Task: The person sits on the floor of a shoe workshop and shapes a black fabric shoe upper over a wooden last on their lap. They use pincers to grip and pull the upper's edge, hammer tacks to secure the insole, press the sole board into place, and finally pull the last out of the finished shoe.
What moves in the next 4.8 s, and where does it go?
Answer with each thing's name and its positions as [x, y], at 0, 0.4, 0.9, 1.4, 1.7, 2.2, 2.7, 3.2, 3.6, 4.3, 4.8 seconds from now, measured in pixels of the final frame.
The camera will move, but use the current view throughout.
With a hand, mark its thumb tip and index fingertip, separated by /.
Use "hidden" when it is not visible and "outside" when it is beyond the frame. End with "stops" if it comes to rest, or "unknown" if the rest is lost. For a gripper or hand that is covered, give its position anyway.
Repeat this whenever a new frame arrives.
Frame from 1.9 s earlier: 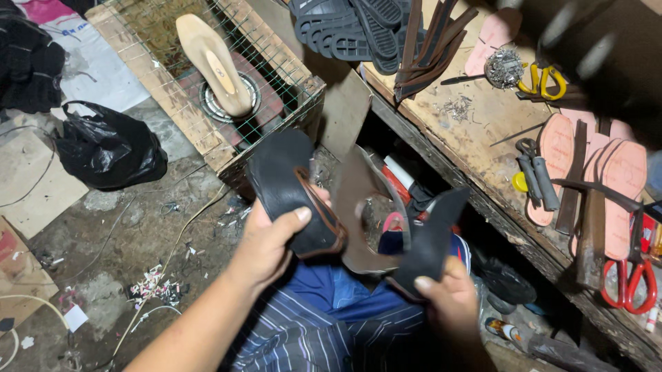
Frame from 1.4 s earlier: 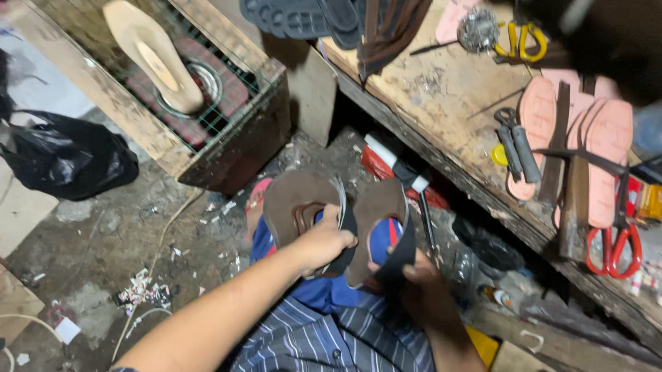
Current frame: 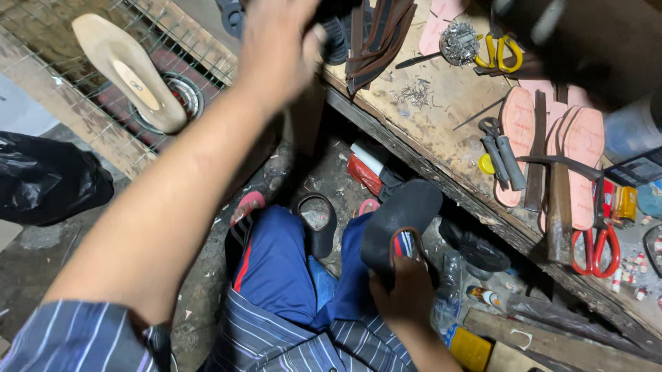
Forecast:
black shoe upper with brown trim: [399, 227] [328, 185] [302, 219] [301, 209] [302, 204] [303, 197] [308, 187] [298, 184] [315, 219] [77, 215] [124, 158]
black shoe upper with brown trim: [317, 222] hidden hidden hidden hidden [382, 163] outside outside stops
stack of black shoe uppers: [310, 16] outside stops
left hand: [326, 55]/[323, 16] [301, 218]/[303, 207] [260, 236]/[264, 225] [271, 243]/[270, 231] [268, 233]/[268, 222] [268, 218]/[266, 208] [280, 211]/[275, 204] [275, 204]/[272, 201] [269, 264]/[253, 216] [61, 224]/[70, 225] [115, 129]/[133, 125]
right hand: [375, 271]/[387, 257] [334, 231]/[340, 212] [321, 209]/[326, 208] [322, 222]/[328, 220] [326, 209]/[332, 206] [416, 130]/[417, 107] outside [332, 204]/[330, 180] [359, 177]/[355, 166] [263, 230]/[264, 220] [271, 224]/[271, 221]

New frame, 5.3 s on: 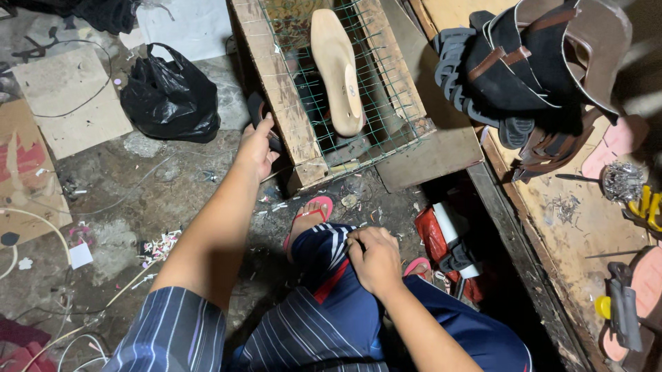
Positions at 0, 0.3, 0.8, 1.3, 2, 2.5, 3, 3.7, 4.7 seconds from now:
wooden shoe last: [337, 72] [337, 72] [337, 72] [337, 72] [427, 149] outside [371, 319] [393, 323] [388, 303]
black shoe upper with brown trim: [263, 119] [260, 134] [260, 108] [261, 120] [262, 137] [199, 129] [285, 197] [389, 263] [401, 308]
left hand: [274, 104]/[279, 107] [262, 113]/[264, 118] [277, 98]/[283, 101] [289, 99]/[297, 103] [261, 112]/[269, 119] [188, 135]/[201, 144] [235, 225]/[252, 211] [326, 228]/[344, 236] [346, 276]/[337, 254]
right hand: [351, 243]/[351, 239] [352, 242]/[352, 240] [348, 243]/[348, 240] [342, 210]/[352, 200] [465, 196]/[447, 181] outside [342, 353]/[335, 311] [383, 332]/[400, 297] [464, 329]/[462, 331]

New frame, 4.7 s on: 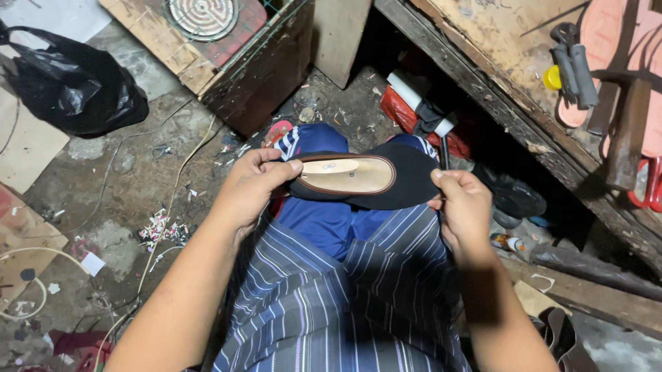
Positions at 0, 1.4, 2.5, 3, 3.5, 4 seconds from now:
wooden shoe last: [350, 175] [364, 186] [362, 228] [330, 176] [299, 150] [293, 143]
black shoe upper with brown trim: [367, 176] [377, 183] [372, 193] [327, 150] [302, 150] [302, 147]
left hand: [295, 165]/[286, 153] [308, 181]/[311, 166] [400, 139]/[387, 114] [317, 68]/[321, 66] [269, 84]/[276, 90] [254, 90]/[267, 92]
right hand: [439, 171]/[439, 174] [446, 179]/[449, 179] [399, 94]/[401, 79] [382, 116]/[362, 117] [364, 193]/[348, 190] [361, 198]/[356, 195]

